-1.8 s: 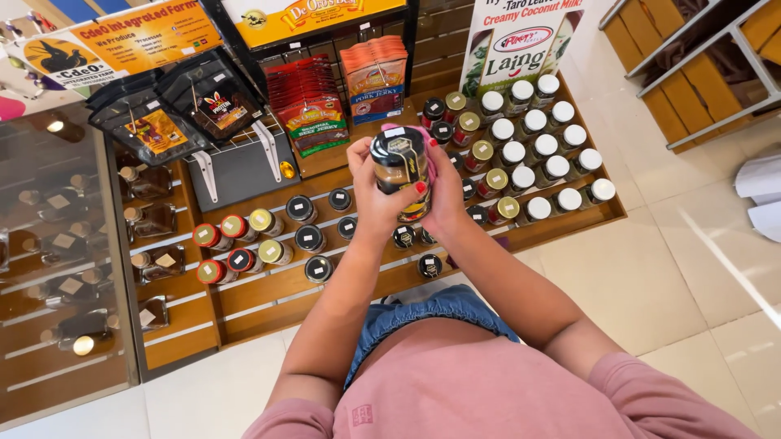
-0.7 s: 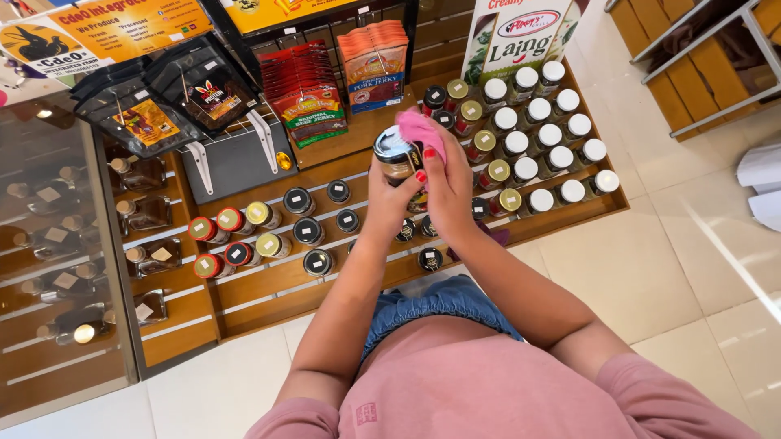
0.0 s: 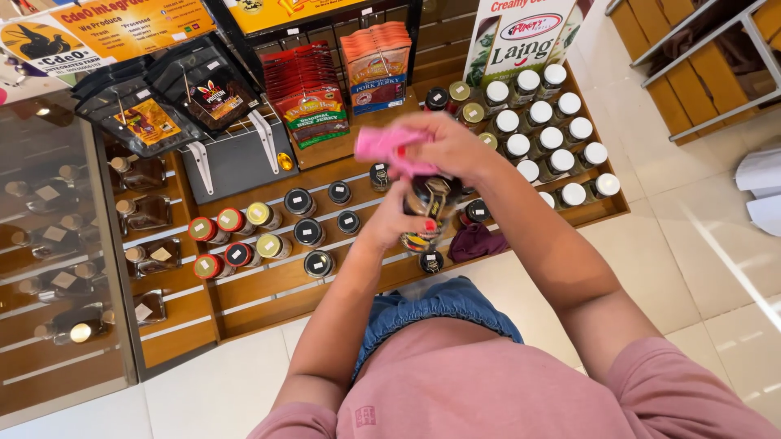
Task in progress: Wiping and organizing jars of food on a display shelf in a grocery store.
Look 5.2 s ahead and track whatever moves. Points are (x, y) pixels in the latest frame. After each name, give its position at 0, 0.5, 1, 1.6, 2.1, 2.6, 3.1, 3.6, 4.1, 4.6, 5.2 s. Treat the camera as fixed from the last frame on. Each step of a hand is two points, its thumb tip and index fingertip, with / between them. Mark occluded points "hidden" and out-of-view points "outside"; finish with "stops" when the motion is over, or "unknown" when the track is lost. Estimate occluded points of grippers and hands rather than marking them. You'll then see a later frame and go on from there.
black-lidded jar with black and yellow label: (428, 210) (403, 196) (402, 201) (384, 189) (390, 201) stops
black-lidded jar with black and yellow label: (381, 176) (381, 176) (381, 176) (381, 176) (381, 176) (381, 176) (381, 176) (377, 173) (354, 161) (396, 171) (445, 170)
pink cloth: (393, 149) (405, 162) (401, 184) (383, 178) (384, 191) (384, 191) (379, 159) (373, 164) (361, 142) (385, 147) (421, 145)
left hand: (432, 228)/(438, 176) (412, 211)/(411, 174) (408, 225)/(412, 190) (372, 216)/(367, 204) (359, 235)/(362, 228) (358, 232)/(361, 226) (360, 230)/(364, 225) (358, 229)/(363, 226) (362, 194)/(331, 171) (419, 186)/(400, 157) (461, 192)/(451, 150)
right hand: (404, 162)/(385, 150) (407, 203)/(388, 152) (406, 213)/(391, 177) (387, 202)/(378, 170) (393, 214)/(380, 188) (392, 215)/(380, 187) (380, 169)/(374, 153) (378, 182)/(369, 167) (367, 168)/(354, 140) (381, 153)/(374, 144) (449, 104)/(416, 138)

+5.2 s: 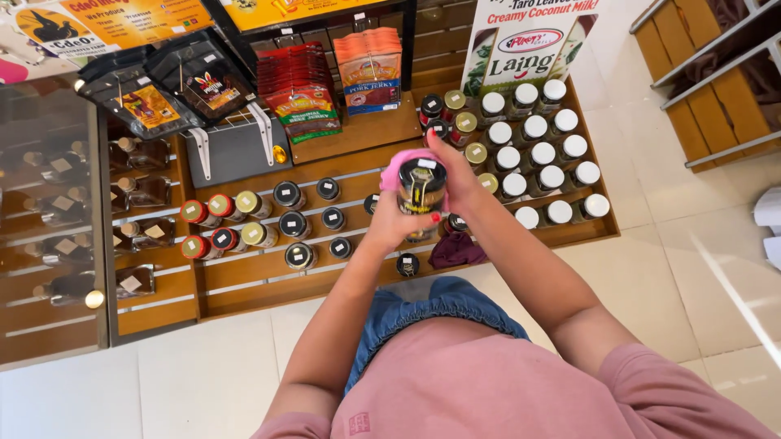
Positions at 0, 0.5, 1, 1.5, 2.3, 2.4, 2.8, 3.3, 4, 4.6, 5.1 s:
black-lidded jar with black and yellow label: (421, 195) (383, 147) (399, 147) (408, 157) (403, 167) (388, 157) (374, 156) (380, 167) (379, 168) (373, 172) (364, 151)
pink cloth: (400, 168) (418, 176) (429, 193) (435, 131) (419, 124) (414, 131) (415, 168) (409, 158) (393, 114) (372, 145) (370, 145)
left hand: (434, 218)/(428, 176) (415, 155)/(390, 141) (432, 158)/(402, 144) (415, 168)/(409, 157) (391, 156)/(408, 152) (387, 150)/(394, 154) (361, 164)/(375, 157) (356, 169)/(379, 163) (342, 164)/(376, 160) (352, 163)/(374, 167) (343, 184)/(351, 183)
right hand: (430, 129)/(396, 160) (433, 168)/(416, 157) (432, 156)/(407, 156) (437, 152)/(432, 124) (426, 130)/(405, 125) (415, 153)/(405, 133) (415, 182)/(412, 158) (413, 139)/(391, 140) (388, 98)/(375, 93) (383, 175)/(362, 149) (374, 170)/(366, 146)

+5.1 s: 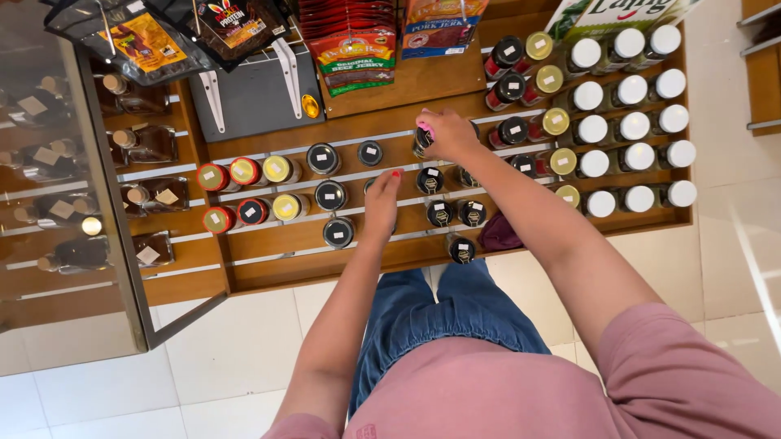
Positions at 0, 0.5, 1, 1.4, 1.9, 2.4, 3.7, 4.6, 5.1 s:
black-lidded jar with black and yellow label: (471, 130) (471, 130) (471, 130) (462, 144) (467, 129) (508, 216) (533, 184) (519, 225) (508, 243)
pink cloth: (425, 126) (421, 126) (424, 131) (462, 131) (474, 120) (526, 203) (574, 193) (532, 203) (523, 220)
left hand: (394, 175)/(401, 172) (393, 205)/(400, 201) (398, 207)/(406, 203) (399, 209)/(407, 206) (406, 207)/(412, 204) (530, 238)/(527, 181) (530, 171)/(546, 160) (556, 213)/(549, 185) (539, 247)/(525, 202)
right hand: (427, 155)/(420, 126) (429, 157)/(414, 135) (434, 158)/(417, 129) (456, 158)/(453, 127) (468, 141)/(466, 116) (518, 238)/(509, 195) (591, 179)/(562, 161) (543, 210)/(538, 180) (530, 230)/(512, 209)

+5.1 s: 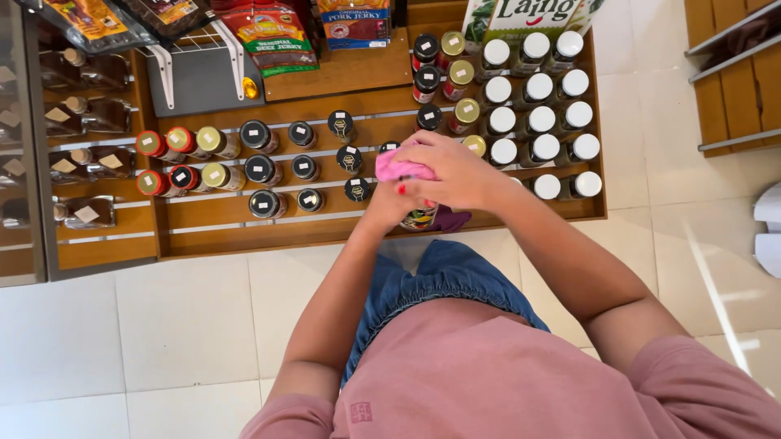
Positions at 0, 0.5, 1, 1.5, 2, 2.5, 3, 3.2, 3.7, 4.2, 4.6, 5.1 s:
black-lidded jar with black and yellow label: (416, 205) (416, 202) (418, 189) (372, 120) (374, 127) (376, 114) stops
pink cloth: (403, 167) (419, 164) (434, 160) (387, 111) (383, 121) (383, 116) (388, 203) (387, 228) (351, 228) (343, 142) (355, 141) (354, 147)
dark purple cloth: (450, 219) (450, 219) (450, 219) (450, 219) (450, 219) (450, 219) (450, 219) (441, 214) (456, 225) (360, 70) (402, 107) (316, 120)
left hand: (436, 203)/(431, 164) (396, 158)/(418, 158) (401, 186)/(418, 192) (362, 213)/(374, 211) (328, 236)/(341, 234) (332, 226)/(344, 225) (388, 189)/(399, 183) (388, 211)/(394, 211) (351, 207)/(358, 211) (337, 151)/(340, 123) (346, 147)/(345, 128) (346, 150)/(346, 137)
right hand: (407, 176)/(394, 157) (415, 192)/(399, 153) (429, 189)/(422, 155) (384, 133)/(382, 97) (379, 145)/(375, 114) (378, 140)/(379, 112) (398, 228)/(396, 205) (432, 232)/(433, 218) (451, 218)/(455, 210) (373, 80)/(375, 67) (389, 112)/(393, 109) (322, 128)/(324, 126)

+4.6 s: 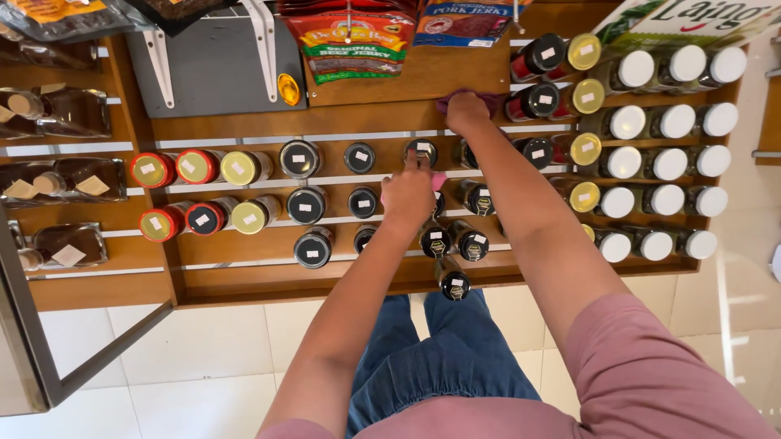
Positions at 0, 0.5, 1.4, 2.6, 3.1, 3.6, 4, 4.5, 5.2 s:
black-lidded jar with red and white label: (541, 266) (541, 266) (541, 266) (541, 266) (541, 266) (541, 266) (541, 266) (495, 266) (508, 277)
pink cloth: (434, 182) (431, 188) (434, 187) (479, 249) (503, 281) (492, 295) (501, 289) (473, 247) (501, 250)
dark purple cloth: (470, 105) (363, 115) (462, 118) (557, 279) (546, 269) (537, 273) (588, 310) stops
left hand: (423, 190)/(421, 160) (421, 191)/(419, 170) (428, 186)/(422, 168) (484, 252)/(484, 234) (513, 277)/(509, 265) (497, 286)/(491, 276) (475, 268)/(495, 259) (459, 274)/(457, 265) (492, 280)/(460, 246)
right hand: (456, 113)/(459, 106) (373, 132)/(374, 126) (475, 116)/(474, 115) (568, 278)/(557, 269) (542, 278)/(536, 270) (538, 282)/(531, 271) (511, 324)/(506, 290) (481, 262)/(473, 251) (501, 268)/(495, 252)

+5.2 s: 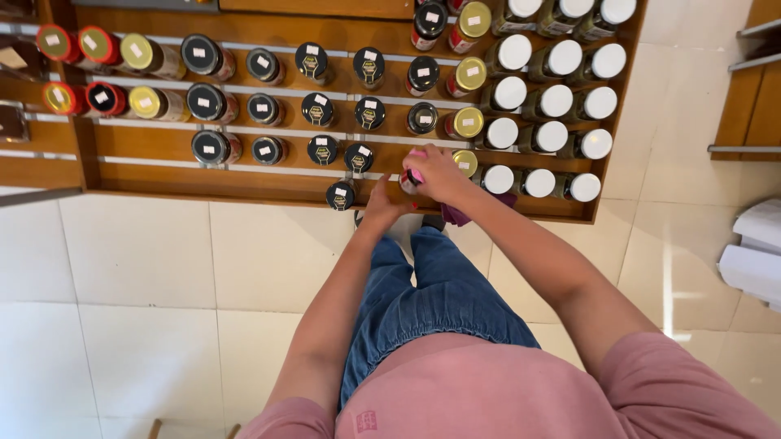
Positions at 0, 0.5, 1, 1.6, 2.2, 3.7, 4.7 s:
black-lidded jar with red and white label: (411, 180) (476, 238) (489, 205) (516, 233) (539, 298) (451, 164) (436, 115)
pink cloth: (416, 165) (477, 160) (515, 111) (561, 115) (526, 150) (470, 187) (469, 203)
left hand: (414, 205)/(388, 173) (457, 210)/(455, 177) (416, 116)/(462, 122) (403, 97)/(461, 100) (409, 123)/(460, 115) (436, 167)/(422, 137) (425, 154)/(409, 128)
right hand: (417, 186)/(409, 166) (470, 174)/(447, 161) (521, 124)/(511, 110) (564, 130)/(566, 98) (553, 150)/(547, 111) (482, 171)/(472, 164) (470, 195)/(464, 190)

